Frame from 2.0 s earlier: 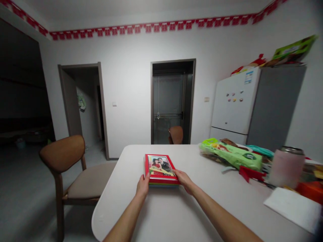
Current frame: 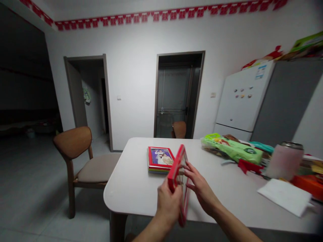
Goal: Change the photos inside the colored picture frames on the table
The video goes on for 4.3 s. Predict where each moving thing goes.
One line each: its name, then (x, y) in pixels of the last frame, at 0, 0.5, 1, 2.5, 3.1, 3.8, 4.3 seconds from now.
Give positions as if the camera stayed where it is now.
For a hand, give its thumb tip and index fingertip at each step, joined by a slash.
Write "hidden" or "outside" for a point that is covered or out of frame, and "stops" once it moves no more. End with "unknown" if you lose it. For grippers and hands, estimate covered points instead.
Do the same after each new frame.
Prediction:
red picture frame: (179, 182) (177, 208) (177, 204) (177, 204) (177, 204) (182, 202) (184, 201)
brown frame backing board: hidden (175, 206) (173, 202) (173, 202) (147, 191) (135, 199) (130, 198)
photo of couple in red dress and dark suit: hidden hidden hidden hidden hidden (180, 200) (162, 185)
left hand: (180, 183)/(180, 175) (203, 236)/(203, 223) outside/(181, 210) (175, 239)/(160, 195) (141, 188)/(141, 181) (140, 193)/(137, 179) (161, 191)/(162, 174)
right hand: (186, 169)/(183, 160) (191, 202)/(183, 187) (189, 200)/(181, 194) (177, 207)/(175, 195) (162, 194)/(159, 185) (197, 194)/(193, 181) (193, 191)/(194, 179)

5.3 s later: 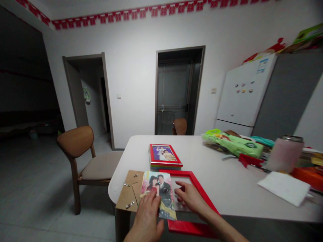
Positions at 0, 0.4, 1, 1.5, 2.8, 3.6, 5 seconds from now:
brown frame backing board: (131, 191) (131, 191) (131, 191) (131, 191) (180, 194) stops
photo of couple in red dress and dark suit: (158, 194) (156, 169) (194, 197) (183, 195) hidden hidden hidden
left hand: (159, 224)/(162, 198) (150, 184)/(152, 175) (176, 220)/(169, 195) (189, 239)/(180, 206) (182, 223)/(175, 198) (186, 230)/(180, 204) (180, 230)/(176, 202)
right hand: (176, 188)/(173, 182) (168, 176)/(166, 178) (198, 185)/(190, 178) (190, 183)/(191, 182) (202, 209)/(190, 195) (193, 189)/(189, 191) (195, 199)/(189, 196)

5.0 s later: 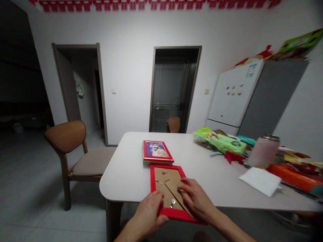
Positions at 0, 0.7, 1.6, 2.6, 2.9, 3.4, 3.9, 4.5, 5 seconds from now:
red picture frame: (172, 190) (172, 190) (172, 190) (194, 175) (214, 176) (215, 179) stops
red picture frame: (157, 151) (157, 151) (157, 151) (157, 151) (157, 151) (157, 151) (157, 150) (173, 183) (167, 191)
brown frame backing board: hidden hidden hidden hidden hidden hidden hidden (173, 182) (166, 192)
left hand: (168, 220)/(165, 195) (169, 221)/(167, 199) (168, 234)/(165, 201) (195, 200)/(192, 184) (204, 189)/(197, 171) (206, 196)/(202, 183) (160, 167)/(158, 167) (185, 209)/(185, 188) (186, 217)/(192, 209)
right hand: (183, 191)/(177, 189) (170, 194)/(163, 191) (163, 172)/(165, 176) (191, 187)/(179, 185) (227, 176)/(223, 171) (222, 172)/(219, 170) (159, 163)/(157, 158) (186, 167)/(177, 165) (183, 187)/(178, 179)

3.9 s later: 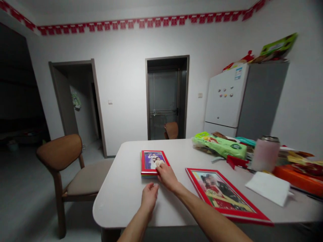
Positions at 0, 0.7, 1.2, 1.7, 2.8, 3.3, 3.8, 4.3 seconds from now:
red picture frame: (154, 162) (172, 204) (168, 213) stops
brown frame backing board: hidden (172, 202) (168, 212) (167, 212) (167, 212) (167, 212) (164, 204) (126, 205)
purple wedding photo: (154, 161) hidden hidden hidden hidden hidden hidden (168, 208)
left hand: (159, 182)/(157, 182) (189, 238)/(186, 209) outside/(199, 234) outside/(161, 225) outside/(163, 220) outside/(162, 218) (161, 235)/(156, 207) (116, 205)/(117, 194)
right hand: (158, 177)/(156, 171) (185, 183)/(176, 180) (186, 206)/(180, 195) (179, 200)/(177, 202) (157, 193)/(156, 194) (165, 194)/(164, 188) (172, 204)/(167, 195) (178, 197)/(177, 188)

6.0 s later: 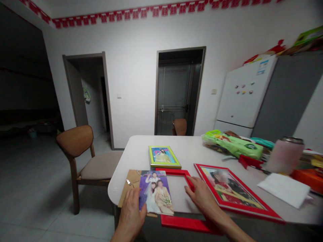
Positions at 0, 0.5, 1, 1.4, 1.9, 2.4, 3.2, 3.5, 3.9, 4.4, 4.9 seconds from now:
brown frame backing board: (132, 188) (132, 188) (132, 188) (132, 188) (132, 188) (137, 187) (180, 193) stops
purple wedding photo: (155, 192) (154, 177) (180, 188) (181, 192) (179, 193) (179, 193) hidden hidden hidden hidden hidden
left hand: (144, 205)/(144, 189) (154, 200)/(157, 180) (161, 186)/(155, 176) (175, 221)/(174, 200) (172, 226)/(172, 204) (127, 205)/(128, 190) (177, 215)/(176, 207) (184, 231)/(177, 206) (183, 228)/(174, 199) (182, 230)/(175, 203) (179, 233)/(172, 201)
right hand: (186, 185)/(185, 178) (159, 173)/(155, 168) (188, 181)/(181, 173) (189, 182)/(180, 178) (185, 182)/(186, 182) (142, 202)/(141, 188) (194, 207)/(187, 196) (190, 194)/(186, 189) (190, 191)/(189, 193) (188, 217)/(180, 217) unknown

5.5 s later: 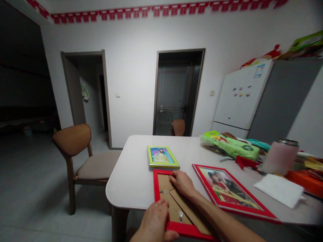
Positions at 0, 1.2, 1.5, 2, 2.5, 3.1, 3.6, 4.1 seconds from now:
red picture frame: (178, 200) (208, 178) (232, 183) (229, 185) stops
purple wedding photo: hidden (207, 176) (231, 182) (229, 184) stops
lime green picture frame: (163, 157) (163, 157) (163, 157) (163, 157) (164, 164) (179, 191) (177, 197) (174, 197)
left hand: outside/(168, 204) (208, 185)/(192, 168) (227, 203)/(223, 189) (178, 184)/(176, 178) (160, 175)/(161, 175) (197, 225)/(201, 202) (176, 239)/(176, 214) (171, 236)/(171, 206)
right hand: (171, 177)/(171, 180) (222, 184)/(218, 175) (249, 183)/(242, 177) (175, 172)/(173, 163) (163, 178)/(162, 174) (199, 182)/(194, 170) (198, 201)/(191, 194) (188, 189)/(185, 190)

